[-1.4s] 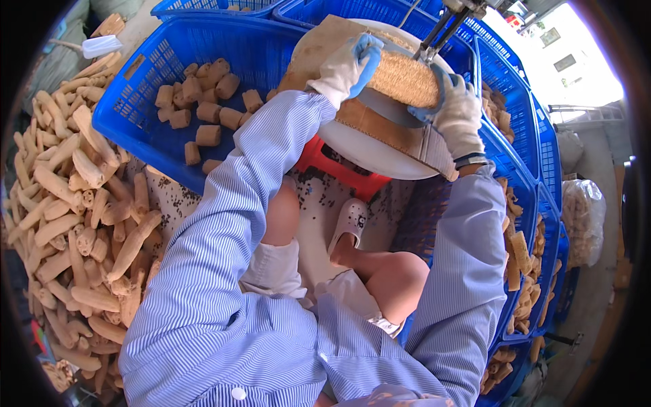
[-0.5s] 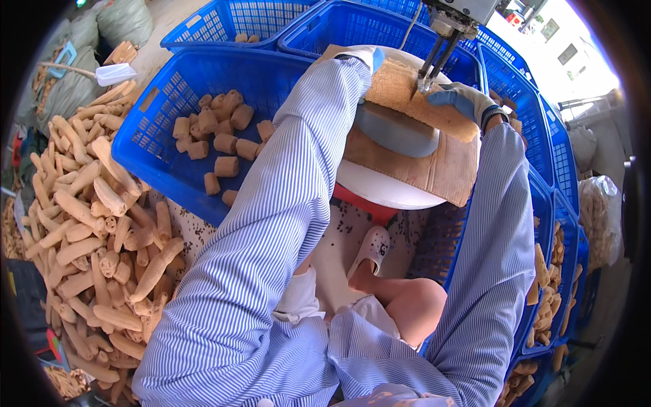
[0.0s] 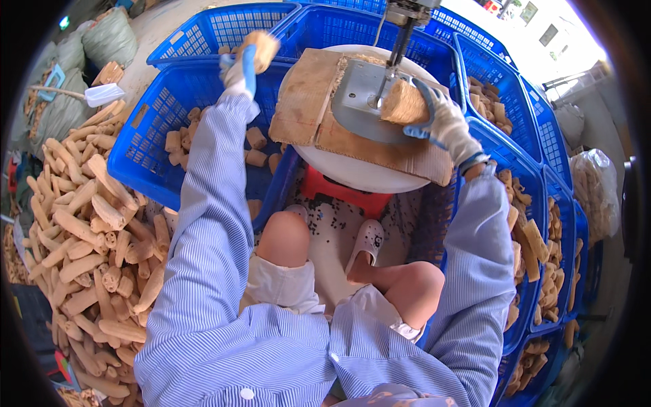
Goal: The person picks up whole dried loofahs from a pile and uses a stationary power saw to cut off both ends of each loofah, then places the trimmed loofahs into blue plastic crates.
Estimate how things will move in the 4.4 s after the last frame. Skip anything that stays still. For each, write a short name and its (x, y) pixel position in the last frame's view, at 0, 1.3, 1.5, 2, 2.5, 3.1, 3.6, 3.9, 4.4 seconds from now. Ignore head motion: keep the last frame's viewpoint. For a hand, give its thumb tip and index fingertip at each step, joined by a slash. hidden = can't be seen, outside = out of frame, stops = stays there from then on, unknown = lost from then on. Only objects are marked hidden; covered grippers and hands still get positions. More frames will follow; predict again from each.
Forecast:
thick dried loofah: (404, 103) (362, 105) (362, 106) (365, 103) (365, 96) (363, 89) (362, 84) (360, 83) (353, 77)
left hand: (257, 44)/(250, 54) (332, 106)/(336, 74) (333, 110)/(337, 75) (336, 108)/(340, 75) (340, 94)/(341, 68) (339, 67)/(337, 61) (340, 53)/(333, 58) (337, 52)/(331, 56) (332, 55)/(333, 58)
right hand: (408, 131)/(417, 81) (384, 127)/(402, 99) (384, 126)/(401, 99) (383, 122)/(401, 97) (386, 113)/(401, 95) (389, 92)/(395, 90) (392, 84)/(397, 89) (393, 82)/(397, 90) (417, 83)/(417, 87)

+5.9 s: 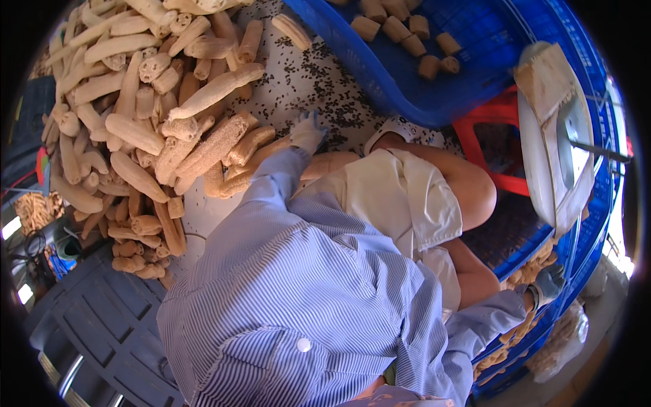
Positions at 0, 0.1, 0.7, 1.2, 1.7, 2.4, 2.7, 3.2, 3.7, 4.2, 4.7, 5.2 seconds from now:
ribbed pale loofah: (292, 32) (292, 32) (292, 32) (270, 35) (488, 90) (555, 147) (557, 122) (558, 106) (560, 102) (560, 99) (559, 94) (557, 123)
left hand: (327, 129)/(314, 111) (330, 111)/(315, 101) (323, 45)/(313, 43) (293, 55)/(280, 46) (425, 172)/(442, 162) (559, 128)/(567, 93) (557, 105)/(565, 88) (558, 85)/(565, 72) (564, 78)/(565, 70) (565, 70)/(561, 63) (565, 62)/(557, 58) (557, 89)/(560, 80)
right hand: (560, 279)/(563, 272) (556, 272)/(563, 265) (534, 280)/(539, 280) (553, 282)/(555, 276) (513, 214)/(543, 166) (553, 183)/(585, 175) (561, 165)/(573, 158) (564, 151)/(569, 150) (569, 146)/(570, 147) (571, 144)/(571, 142) (572, 138)/(570, 136) (581, 173)/(571, 163)

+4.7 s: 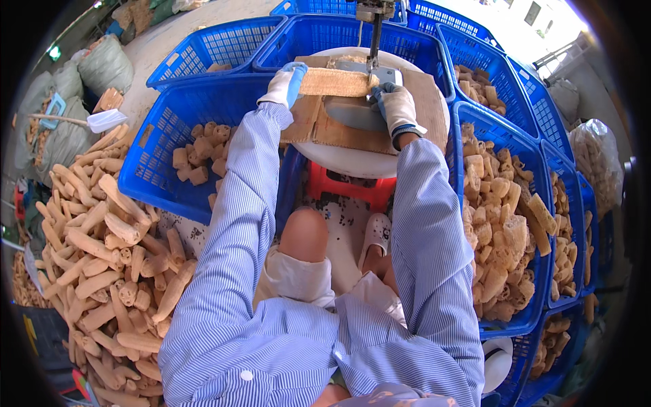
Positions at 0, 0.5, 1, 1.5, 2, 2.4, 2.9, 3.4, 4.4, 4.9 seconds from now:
ribbed pale loofah: (335, 82) (334, 111) (299, 136) (314, 144) (248, 101) (307, 31) hidden hidden hidden hidden
left hand: (303, 64)/(304, 68) (296, 101)/(299, 89) (253, 149)/(262, 130) (269, 146)/(278, 130) (209, 141)/(192, 117) (273, 60)/(251, 38) (203, 271)/(191, 262) (240, 303)/(230, 301) (255, 322)/(234, 312) (172, 302)/(149, 310)
right hand: (373, 90)/(375, 90) (384, 104)/(379, 108) (420, 129)/(407, 121) (368, 155)/(374, 146) (444, 136)/(442, 129) (471, 143)/(470, 138) (517, 241)/(529, 241) (498, 203)/(506, 196) (493, 221)/(492, 206) (488, 219)/(491, 207)

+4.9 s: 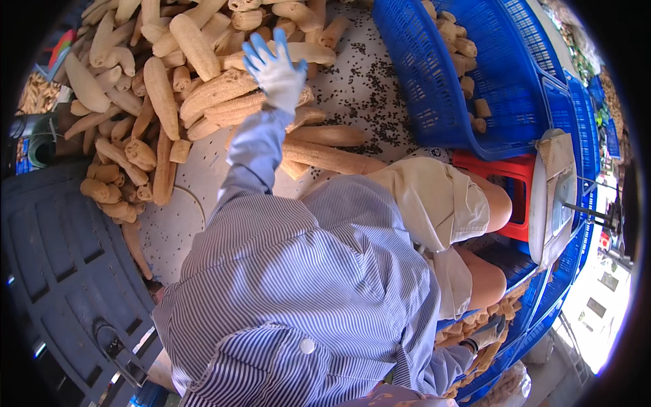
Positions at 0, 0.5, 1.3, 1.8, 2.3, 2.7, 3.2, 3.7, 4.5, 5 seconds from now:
long curved loofah: (297, 53) (360, 16) (587, 246) (558, 249) (554, 254) (556, 253) (561, 247) (560, 254) (550, 291) (559, 205)
left hand: (301, 57)/(275, 31) (252, 27)/(259, 27) (491, 250)/(493, 252) (564, 196)/(585, 153) (554, 201)/(556, 197) (560, 202)/(561, 194) (561, 201)/(566, 195) (567, 187)/(571, 180) (567, 249)/(577, 215) (551, 137)/(568, 136)
right hand: (498, 318)/(502, 314) (518, 305)/(526, 300) (566, 297)/(568, 252) (530, 300)/(548, 278) (539, 261)/(566, 252) (543, 220)/(562, 216) (554, 213)/(566, 214) (561, 210)/(570, 210) (541, 234)/(564, 235) (539, 257)/(553, 256)

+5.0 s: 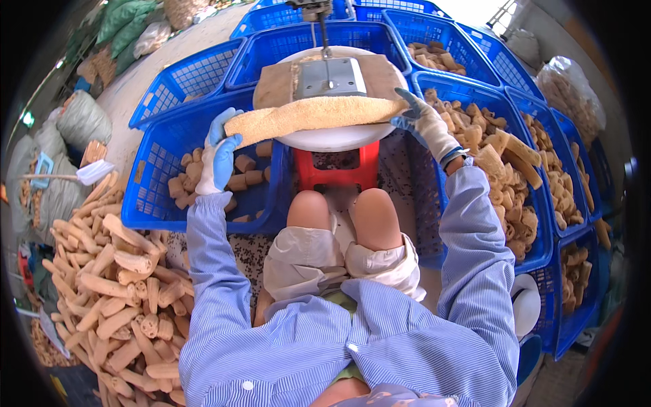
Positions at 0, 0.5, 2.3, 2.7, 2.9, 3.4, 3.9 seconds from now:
long curved loofah: (313, 113) (278, 107) (362, 133) (371, 137) (416, 153) (557, 213) (521, 70)
left hand: (237, 140)/(235, 111) (218, 121)/(210, 112) (265, 128)/(270, 117) (297, 147)/(288, 121) (341, 166)/(336, 136) (386, 198)/(377, 152) (267, 213)/(248, 192)
right hand: (388, 124)/(392, 93) (344, 99)/(350, 91) (443, 160)/(431, 151) (466, 189)/(488, 183) (473, 204)/(463, 191) (563, 282)/(571, 263) (500, 128)/(498, 120)

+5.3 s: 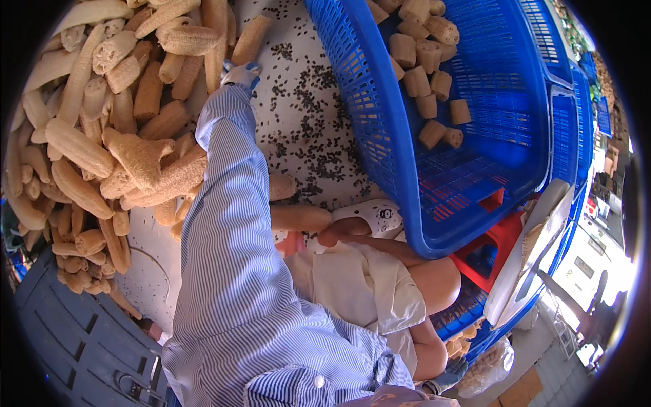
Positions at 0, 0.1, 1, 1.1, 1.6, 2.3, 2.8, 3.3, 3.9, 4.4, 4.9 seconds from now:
short tan loofah: (251, 41) (251, 41) (491, 316) (497, 340) (440, 391) (418, 402) (426, 402) (436, 392) (457, 384) (498, 351) (522, 306)
small ragged loofah scrap: hidden hidden (443, 351) (472, 358) hidden hidden hidden hidden hidden hidden hidden
left hand: (257, 71)/(257, 64) (256, 75)/(257, 67) (404, 329)/(441, 304) (436, 346)/(466, 326) (432, 367)/(437, 367) (410, 362)/(428, 364) (429, 360)/(431, 359) (426, 369)/(449, 360) (462, 364)/(471, 353) (513, 330)/(524, 316) (523, 274)/(525, 263)
right hand: (467, 358)/(473, 359) (468, 355)/(475, 356) (425, 351)/(463, 349) (457, 366)/(475, 354) (426, 382)/(428, 380) (412, 396)/(416, 391) (422, 391)/(423, 391) (431, 382)/(434, 375) (439, 395)/(443, 391) (485, 325)/(519, 328) (512, 285)/(538, 279)

